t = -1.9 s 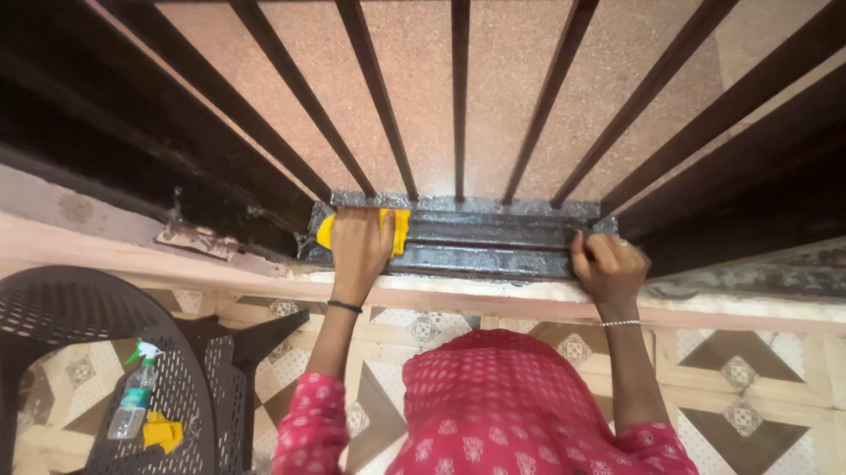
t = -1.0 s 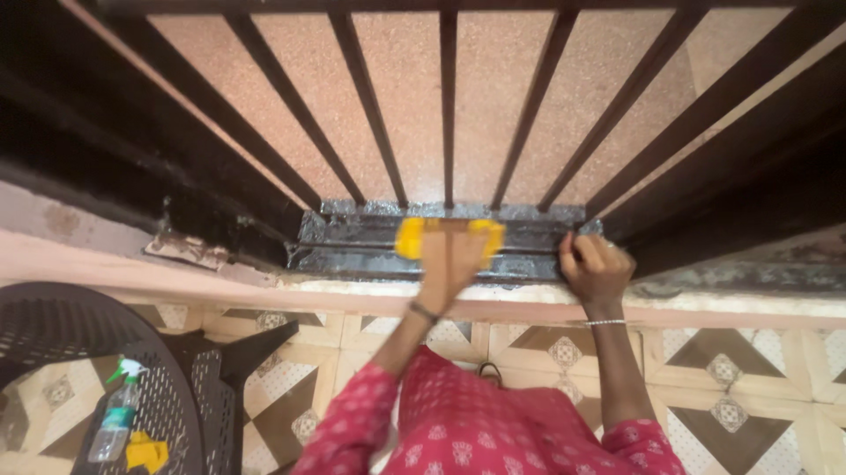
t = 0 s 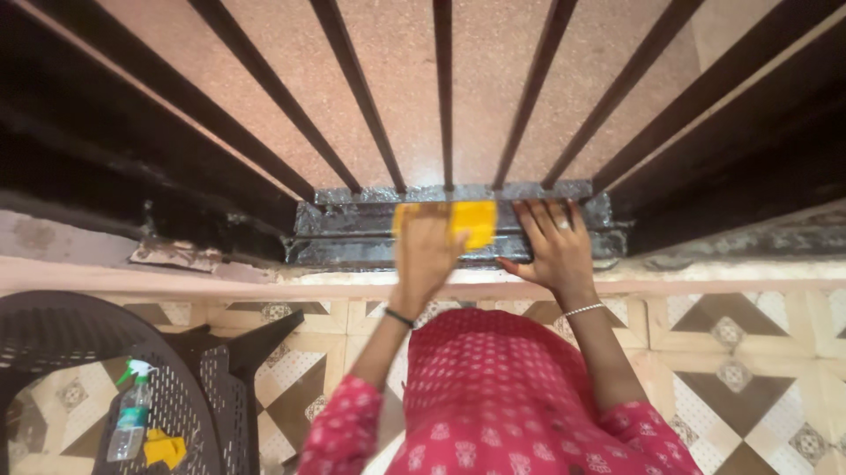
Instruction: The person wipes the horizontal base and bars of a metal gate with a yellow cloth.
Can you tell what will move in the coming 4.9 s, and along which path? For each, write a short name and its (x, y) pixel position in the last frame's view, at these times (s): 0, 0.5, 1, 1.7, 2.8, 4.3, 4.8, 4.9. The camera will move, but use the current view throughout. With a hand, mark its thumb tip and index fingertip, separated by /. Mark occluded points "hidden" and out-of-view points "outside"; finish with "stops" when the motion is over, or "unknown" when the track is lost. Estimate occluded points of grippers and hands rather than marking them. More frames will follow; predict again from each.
yellow cloth: (447, 224) (451, 227) (410, 224) (394, 224) (496, 230) (458, 249) stops
left hand: (465, 234)/(446, 230) (474, 227)/(450, 197) (442, 216)/(439, 197) (427, 210)/(399, 244) (539, 219)/(513, 222) (496, 260)/(475, 211) (505, 250)/(474, 208) (499, 257)/(475, 209)
right hand: (496, 260)/(520, 203) (501, 252)/(524, 204) (507, 247)/(526, 202) (510, 242)/(532, 203) (507, 254)/(538, 207) (512, 240)/(535, 201) stops

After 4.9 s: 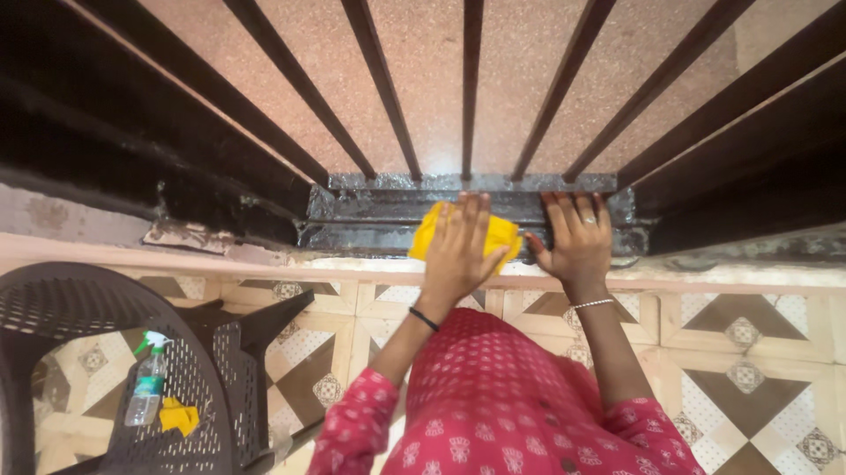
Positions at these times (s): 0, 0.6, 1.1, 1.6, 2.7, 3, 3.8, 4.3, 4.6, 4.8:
yellow cloth: (464, 236) (479, 216) (422, 219) (490, 209) (377, 226) (473, 224) (380, 214) (443, 212) (440, 215) (495, 214)
left hand: (507, 247)/(483, 197) (515, 197)/(496, 205) (465, 239)/(430, 198) (535, 202)/(508, 192) (445, 248)/(397, 198) (521, 261)/(482, 200) (431, 221)/(397, 204) (492, 201)/(456, 232) (484, 198)/(457, 228) (547, 204)/(525, 203)

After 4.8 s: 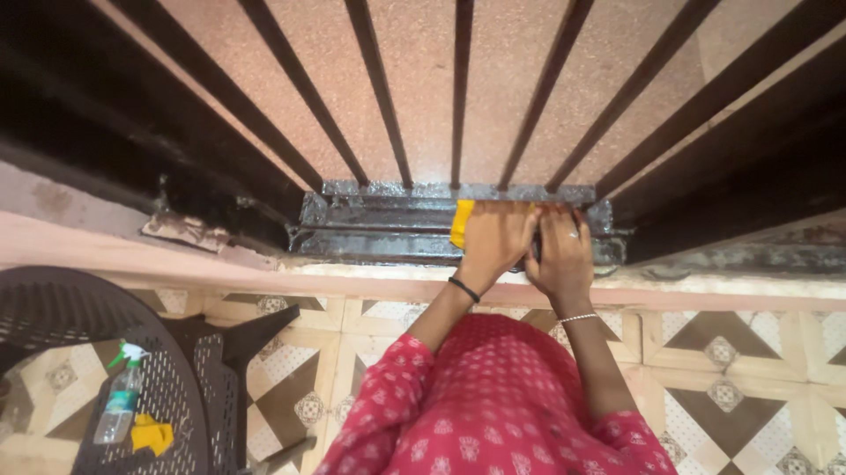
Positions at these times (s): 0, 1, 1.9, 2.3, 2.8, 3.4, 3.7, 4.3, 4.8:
yellow cloth: (486, 223) (396, 220) (366, 229) (519, 247) (473, 245) (371, 243) (549, 253) (516, 249) (359, 238)
left hand: (536, 214)/(515, 214) (372, 230)/(364, 207) (368, 246)/(371, 228) (511, 264)/(518, 252) (454, 257)/(463, 236) (371, 247)/(368, 235) (539, 266)/(545, 257) (505, 258)/(511, 250) (358, 246)/(354, 234)
right hand: (526, 242)/(540, 204) (528, 238)/(540, 203) (521, 240)/(533, 204) (533, 241)/(532, 209) (564, 231)/(567, 228) (569, 235)/(568, 229) (571, 234)/(570, 230) stops

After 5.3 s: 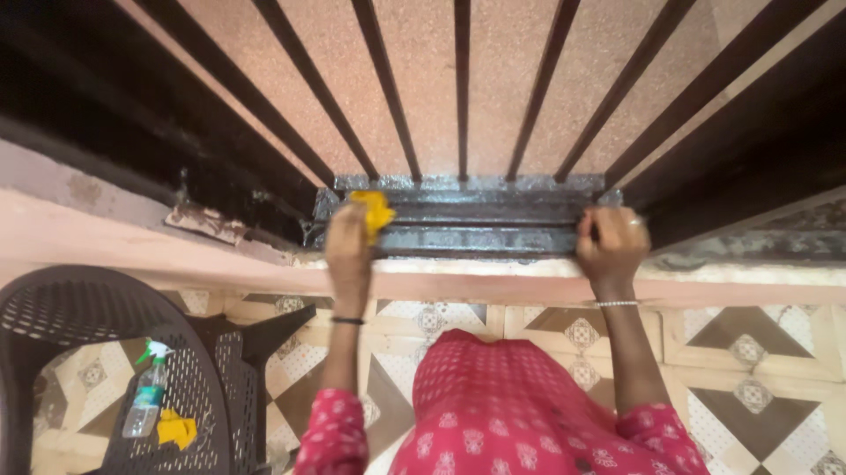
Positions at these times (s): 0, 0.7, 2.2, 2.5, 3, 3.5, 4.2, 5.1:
yellow cloth: (370, 212) (357, 212) (436, 207) (530, 211) (312, 174) (354, 192) (411, 193) (459, 190)
left hand: (371, 225)/(364, 205) (372, 222)/(364, 201) (435, 219)/(428, 206) (502, 227)/(519, 203) (312, 175)/(295, 166) (352, 197)/(340, 181) (401, 198)/(400, 181) (457, 192)/(465, 178)

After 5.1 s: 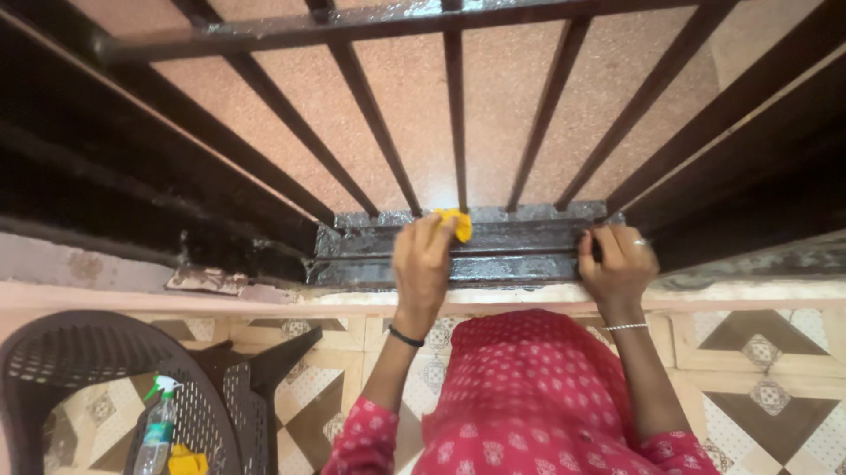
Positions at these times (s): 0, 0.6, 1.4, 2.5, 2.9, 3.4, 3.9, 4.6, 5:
yellow cloth: (452, 224) (481, 218) (541, 205) (522, 216) (504, 206) (540, 248) (449, 238) (505, 248) (408, 272)
left hand: (451, 227)/(457, 213) (471, 229)/(480, 209) (521, 224)/(531, 199) (512, 222)/(521, 197) (495, 221)/(495, 199) (529, 266)/(543, 245) (463, 243)/(463, 231) (504, 256)/(501, 234) (391, 280)/(403, 262)

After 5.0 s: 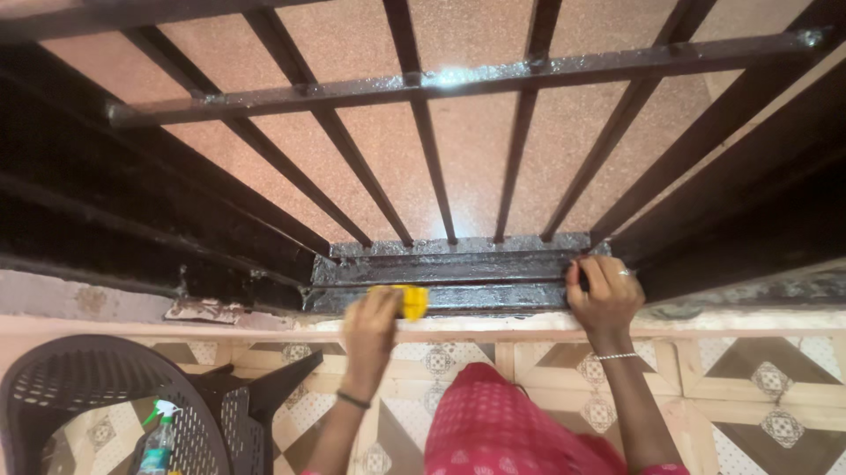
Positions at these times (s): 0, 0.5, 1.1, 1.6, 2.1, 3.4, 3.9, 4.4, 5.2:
yellow cloth: (403, 302) (546, 291) (536, 283) (428, 276) (402, 286) (484, 276) (385, 275) (357, 267) (377, 286)
left hand: (386, 310)/(398, 292) (538, 295)/(542, 283) (538, 307)/(549, 289) (452, 290)/(447, 268) (386, 276)/(373, 266) (499, 309)/(472, 268) (409, 280)/(394, 266) (377, 271)/(377, 258) (393, 304)/(398, 285)
right hand: (577, 262)/(581, 263) (577, 263)/(581, 266) (576, 263)/(582, 266) (574, 263)/(579, 267) (581, 261)/(586, 265) (566, 269)/(576, 267) (547, 279)/(556, 262) (547, 277)/(553, 260) (557, 278)/(564, 270)

